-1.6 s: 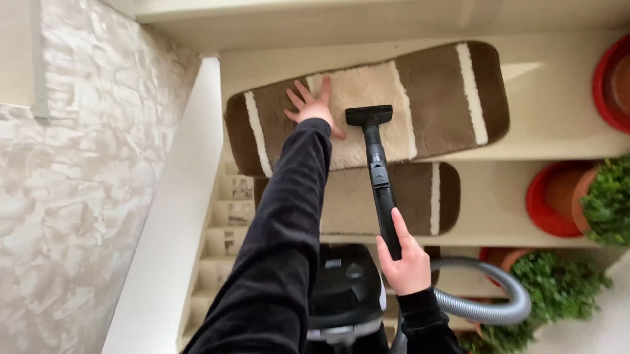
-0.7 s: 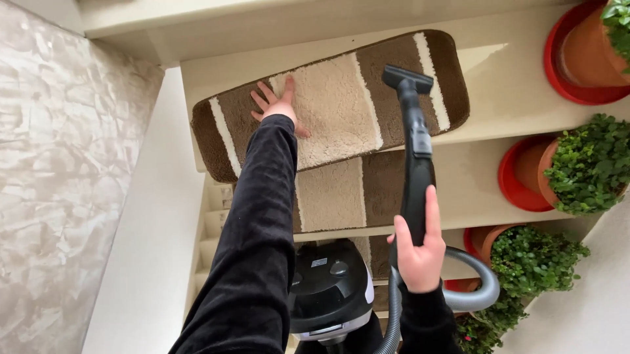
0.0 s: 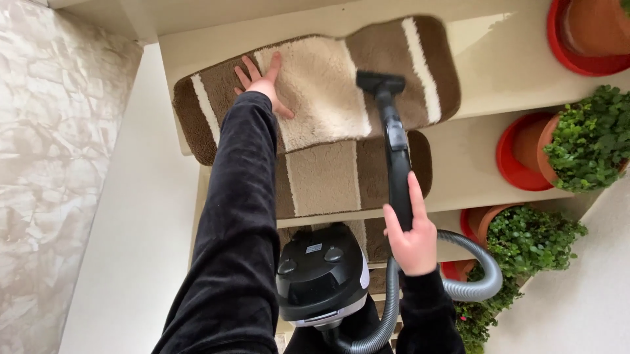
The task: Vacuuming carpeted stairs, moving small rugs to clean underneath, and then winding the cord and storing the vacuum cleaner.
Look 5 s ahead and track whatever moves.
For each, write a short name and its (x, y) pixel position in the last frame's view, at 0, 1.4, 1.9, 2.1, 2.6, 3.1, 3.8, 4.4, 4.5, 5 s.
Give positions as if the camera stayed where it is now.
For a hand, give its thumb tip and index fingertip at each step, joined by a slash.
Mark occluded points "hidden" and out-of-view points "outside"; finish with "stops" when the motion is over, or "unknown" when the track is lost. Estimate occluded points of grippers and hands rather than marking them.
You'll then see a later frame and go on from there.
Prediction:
brown and beige striped stair rug: (317, 90) (319, 118) (314, 103) (307, 107) (317, 217) (313, 191) stops
black and white canister vacuum cleaner: (321, 273) (321, 273) (321, 273) (321, 273) (321, 273) (321, 273) (320, 277) (320, 277) (317, 276) (302, 277)
black vacuum wand with grey hose: (399, 177) (351, 257) (437, 266) (439, 219) (486, 253) (500, 125) (377, 97) (255, 124) (239, 119) (171, 122)
black vacuum nozzle attachment: (380, 84) (333, 157) (414, 163) (447, 123) (499, 128) (521, 52) (363, 18) (216, 57) (207, 51) (126, 64)
left hand: (296, 117)/(276, 53) (278, 111)/(294, 57) (278, 97)/(289, 53) (270, 94)/(282, 65) (291, 231)/(284, 233) (322, 269)/(315, 265) (340, 310)/(316, 307) (345, 312)/(326, 300) (343, 308)/(324, 298) (342, 306)/(326, 295)
right hand: (388, 209)/(411, 174) (347, 301)/(361, 265) (419, 340)/(453, 309) (422, 244)/(455, 222) (452, 300)/(498, 276) (486, 127)/(523, 99) (366, 114)/(385, 70) (249, 142)/(252, 99) (234, 138)/(240, 96) (167, 138)/(162, 94)

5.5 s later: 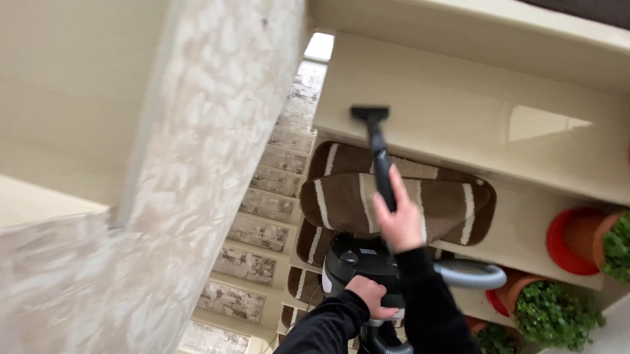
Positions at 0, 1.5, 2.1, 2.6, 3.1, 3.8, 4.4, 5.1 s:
black and white canister vacuum cleaner: (360, 273) (379, 285) (445, 295) (406, 282) (410, 288) (420, 297) (388, 291) (387, 283)
black vacuum wand with grey hose: (384, 179) (535, 234) (493, 268) (429, 278) (451, 295) (474, 293) (555, 239) outside
black vacuum nozzle attachment: (370, 114) (587, 188) (535, 185) (451, 192) (477, 204) (512, 207) outside outside
leafy plant in terracotta pot with red saucer: outside outside outside outside outside (569, 101) stops
left hand: (397, 312)/(375, 299) (378, 315)/(357, 304) (503, 308)/(497, 294) (447, 316)/(440, 306) (463, 346)/(458, 339) (479, 347)/(473, 331) (403, 322)/(395, 303) (388, 315)/(371, 306)
right hand: (377, 198)/(394, 166) (518, 235)/(553, 234) (561, 271)/(547, 257) outside (590, 163)/(592, 162) (565, 292)/(564, 273) (518, 242)/(522, 248) outside

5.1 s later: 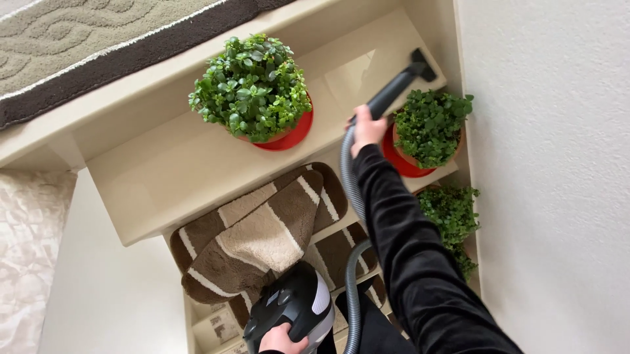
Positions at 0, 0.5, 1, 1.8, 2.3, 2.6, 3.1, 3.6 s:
black vacuum wand with grey hose: (386, 96) (361, 120) (381, 41) (372, 115) (345, 167) (406, 110) (326, 215) (294, 300)
black vacuum nozzle attachment: (422, 66) (392, 76) (399, 19) (365, 58) (356, 106) (425, 67) (336, 145) (300, 200)
left hand: (307, 337)/(290, 341) (303, 335)/(290, 338) (312, 336)/(293, 340) (314, 336)/(295, 339) (314, 338)/(296, 339) (317, 339)/(296, 339) (316, 335)/(295, 340) outside/(294, 332)
right hand: (358, 110)/(368, 112) (338, 135)/(348, 136) (359, 49)/(366, 54) (357, 145)/(365, 139) (330, 192)/(338, 189) (381, 127)/(388, 126) (301, 245)/(305, 245) outside/(283, 334)

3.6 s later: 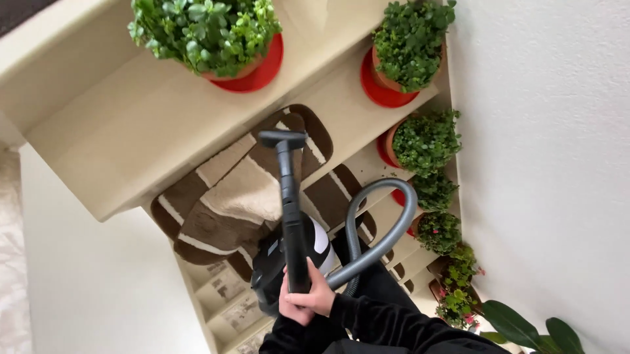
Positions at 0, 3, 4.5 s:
black vacuum wand with grey hose: (293, 241) (257, 265) (283, 259)
black vacuum nozzle attachment: (282, 141) (215, 180) (230, 172)
left hand: (309, 289)/(298, 271) (308, 284)/(309, 282) (323, 287)/(315, 281)
right hand: (287, 297)/(289, 272) (381, 36)/(372, 39) (299, 139)/(301, 127)

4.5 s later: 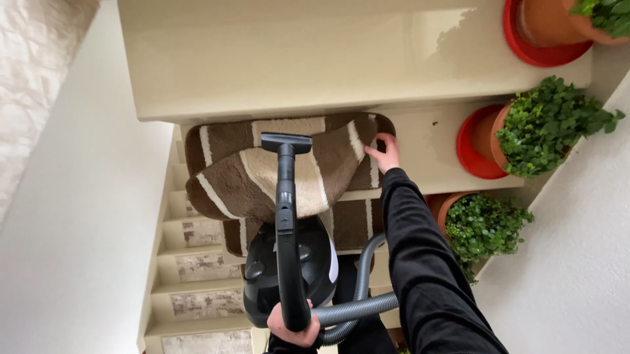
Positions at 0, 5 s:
brown and beige striped stair rug: (281, 179) (272, 43)
black vacuum wand with grey hose: (288, 261) (281, 288)
black vacuum nozzle attachment: (286, 145) (304, 165)
left hand: (314, 313)/(308, 302) outside/(266, 350)
right hand: (363, 150)/(371, 139) outside/(272, 340)

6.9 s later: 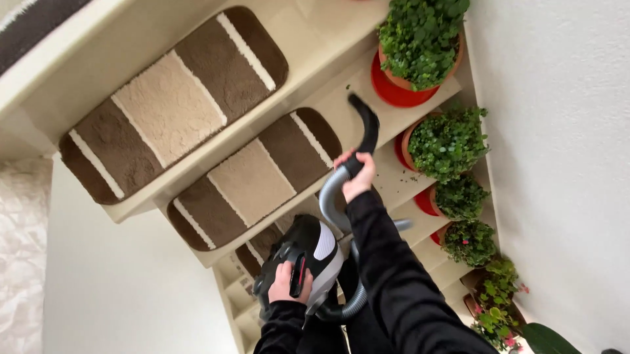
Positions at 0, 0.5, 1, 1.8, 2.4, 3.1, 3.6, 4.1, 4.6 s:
black and white canister vacuum cleaner: (303, 264) (301, 264) (298, 258) (290, 261) (298, 265) (304, 263) (303, 264) (306, 262) (308, 263)
black vacuum wand with grey hose: (369, 133) (377, 108) (440, 257) (451, 215) (458, 205) (419, 213) (401, 192) (408, 237) (389, 242)
black vacuum nozzle attachment: (297, 275) (301, 275) (286, 264) (274, 254) (289, 265) (301, 272) (302, 272) stops
left hand: (310, 271)/(296, 273) (308, 271)/(293, 271) (296, 265)/(281, 262) (286, 257)/(269, 258) (299, 267)/(284, 269) (309, 273)/(295, 273) (310, 274)/(296, 274) stops
right hand: (356, 154)/(353, 154) (365, 125)/(372, 124) (436, 275)/(421, 274) (447, 225)/(454, 223) (449, 215)/(457, 214) (415, 229)/(426, 222) (398, 202)/(408, 193) (412, 250)/(416, 240) (392, 262)/(399, 248)

